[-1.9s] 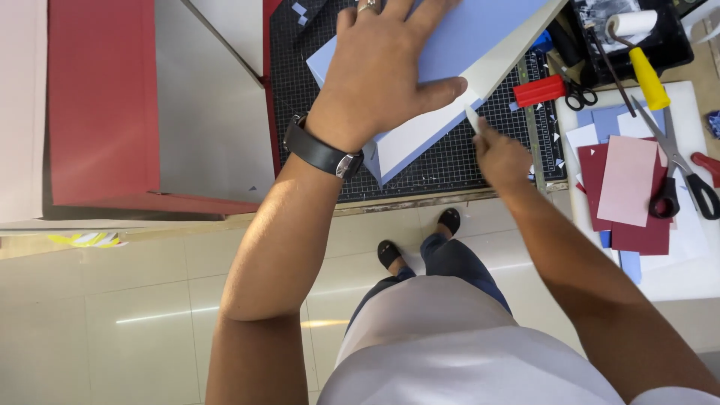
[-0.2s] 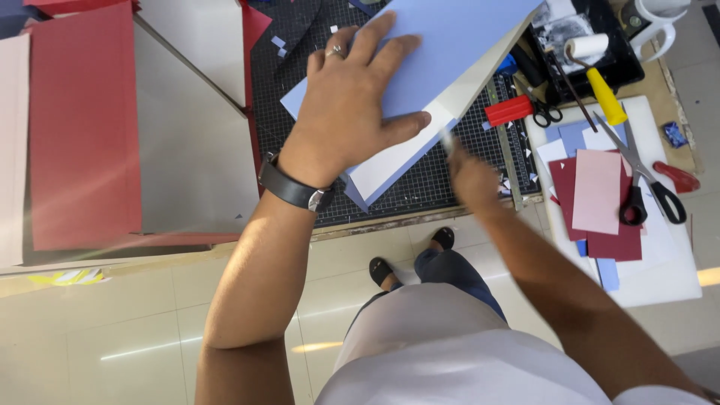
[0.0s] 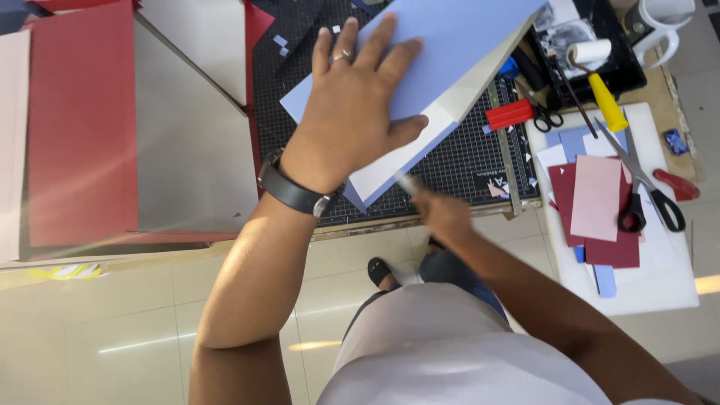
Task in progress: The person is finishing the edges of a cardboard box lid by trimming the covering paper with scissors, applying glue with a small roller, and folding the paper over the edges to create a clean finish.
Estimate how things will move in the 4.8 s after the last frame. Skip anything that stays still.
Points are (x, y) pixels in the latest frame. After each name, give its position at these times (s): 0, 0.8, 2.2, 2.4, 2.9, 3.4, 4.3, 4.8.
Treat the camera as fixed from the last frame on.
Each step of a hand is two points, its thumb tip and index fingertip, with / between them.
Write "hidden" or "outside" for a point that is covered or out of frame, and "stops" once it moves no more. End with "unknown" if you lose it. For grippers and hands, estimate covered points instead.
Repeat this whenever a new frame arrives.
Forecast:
light blue cardboard box lid: (422, 81) (357, 83) (380, 80) (379, 86) (378, 86) (379, 99) (378, 101) (374, 102)
white bone folder: (409, 187) (561, 107) (510, 120) (510, 101) (518, 71) (458, 135) (427, 198) (428, 209)
left hand: (420, 123)/(415, 45) (266, 113)/(269, 108) (439, 133)/(433, 128) (460, 119)/(454, 117) (467, 115)/(458, 115) (434, 159)/(427, 155) (433, 148)/(431, 146) (422, 179)/(413, 176)
right hand: (421, 193)/(430, 197) (557, 145)/(559, 115) (504, 123)/(501, 96) (517, 118)/(524, 87) (523, 103)/(523, 76) (475, 152)/(466, 129) (448, 209)/(437, 190) (447, 221)/(438, 202)

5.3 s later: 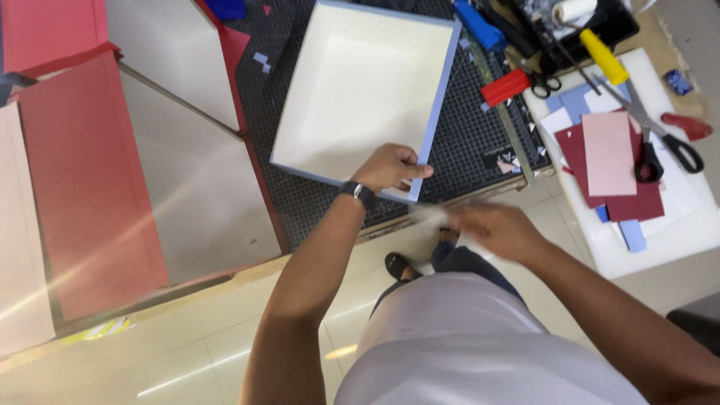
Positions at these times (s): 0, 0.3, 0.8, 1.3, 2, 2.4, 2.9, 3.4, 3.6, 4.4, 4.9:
light blue cardboard box lid: (367, 99) (360, 104) (358, 114) (354, 113) (323, 44) (331, 41) (335, 48) (349, 71) (347, 88) (359, 88) (359, 91)
white bone folder: (433, 215) (504, 153) (525, 100) outside stops
small black scissors: (539, 79) (539, 79) (539, 79) (539, 79) (534, 89) (503, 104) (465, 107) (511, 58) (528, 104) (518, 128) (516, 136)
left hand: (432, 172)/(418, 174) (452, 134)/(440, 151) (462, 97)/(453, 116) (452, 64)/(407, 67) (400, 30)/(377, 29) (419, 30)/(408, 21) (431, 25)/(422, 29) (459, 42)/(454, 40) (457, 70)/(453, 68) (473, 68)/(474, 73) (463, 72)/(457, 68)
right hand: (455, 229)/(444, 216) (505, 181)/(494, 167) (501, 156)/(489, 145) (521, 100)/(529, 75) (533, 99)/(546, 92) (522, 116)/(529, 110) (461, 110)/(463, 108) (495, 75)/(496, 86) (520, 123)/(515, 143) (525, 150)/(523, 176) (513, 157)/(512, 181)

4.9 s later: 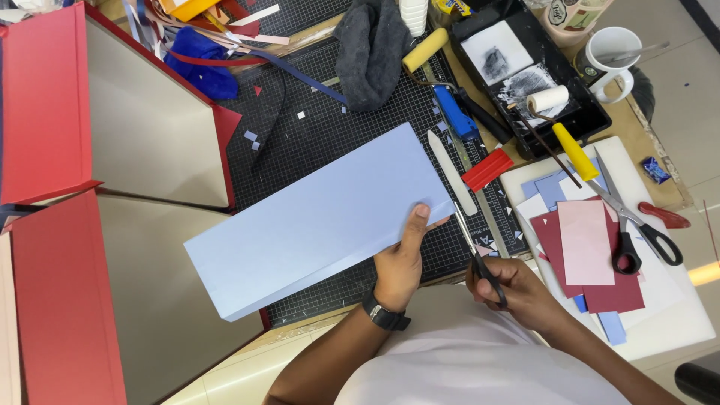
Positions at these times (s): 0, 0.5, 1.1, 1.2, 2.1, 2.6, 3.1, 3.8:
light blue cardboard box lid: (318, 222) (318, 221) (318, 219) (317, 219) (309, 202) stops
small black scissors: (475, 254) (475, 256) (476, 257) (475, 256) (468, 211) (450, 225) (456, 220) (477, 153)
left hand: (415, 208)/(413, 195) (423, 209)/(421, 198) (422, 209)/(420, 198) (421, 210)/(422, 200) (403, 188)/(387, 170) (402, 184)/(385, 167) (403, 185)/(387, 168) (402, 170)/(379, 152)
right hand: (469, 280)/(472, 298) (471, 278)/(474, 302) (476, 278)/(476, 307) (478, 281)/(480, 309) (431, 192)/(472, 176) (434, 180)/(457, 189) (433, 180)/(461, 189) (434, 158)/(463, 136)

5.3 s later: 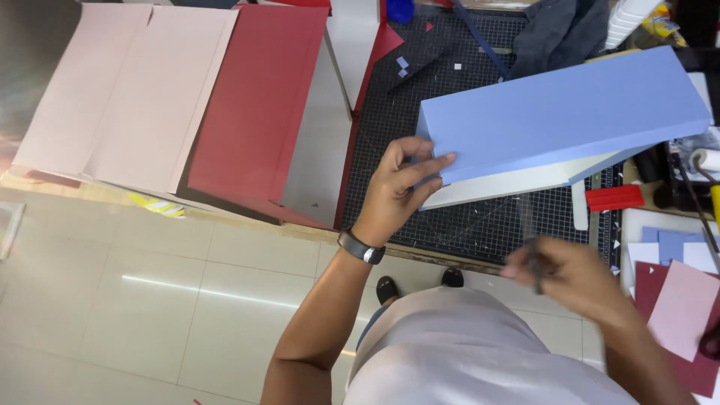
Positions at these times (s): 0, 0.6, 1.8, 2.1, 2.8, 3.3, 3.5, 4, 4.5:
light blue cardboard box lid: (559, 129) (556, 128) (556, 123) (557, 124) (555, 128) (558, 127) (562, 124) (561, 120) (483, 140)
small black scissors: (532, 247) (457, 235) (455, 230) (456, 229) (464, 239) (524, 189) (536, 185) (703, 189) (652, 225)
left hand: (443, 181)/(449, 158) (447, 184)/(452, 157) (445, 183)/(449, 156) (445, 183)/(449, 158) (445, 186)/(451, 162) (418, 167)/(427, 161) (469, 181)/(454, 132) (467, 166)/(423, 122) (457, 44)/(443, 45)
right hand: (509, 274)/(511, 261) (445, 252)/(450, 265) (442, 246)/(450, 273) (443, 247)/(451, 275) (454, 262)/(472, 274) (487, 206)/(506, 139) (492, 208)/(510, 181) (639, 184)/(653, 210) (616, 245)/(643, 256)

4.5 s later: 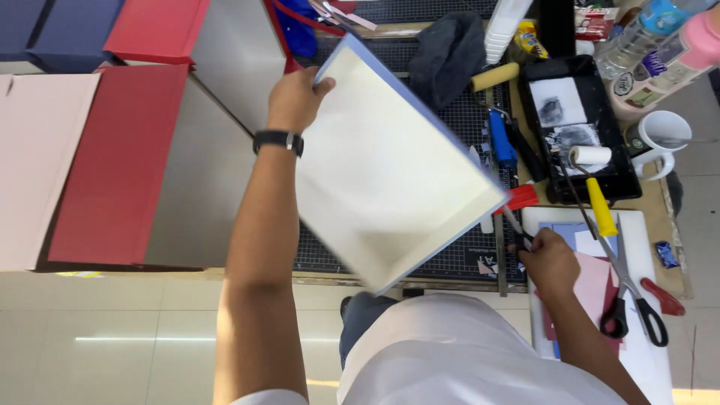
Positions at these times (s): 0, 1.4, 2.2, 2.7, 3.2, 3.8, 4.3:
light blue cardboard box lid: (377, 166) (388, 174) (392, 169) (396, 165) (394, 166) (393, 172) (395, 166)
small black scissors: (521, 231) (510, 211) (525, 204) (525, 204) (525, 204) (525, 204) hidden
small glue roller with yellow handle: (594, 189) (594, 189) (604, 170) (616, 148) (605, 126) (470, 170) (486, 186)
left hand: (331, 83)/(323, 84) (467, 194)/(476, 168) (484, 192)/(479, 175) (487, 190)/(482, 174) (483, 174)/(482, 164) (475, 107)/(475, 121) (472, 94)/(482, 119)
right hand: (514, 247)/(536, 255) (521, 243)/(518, 244) (607, 182)/(612, 174) (623, 150)/(624, 152) (607, 137)/(609, 124) (479, 188)/(480, 182) (498, 211)/(497, 188)

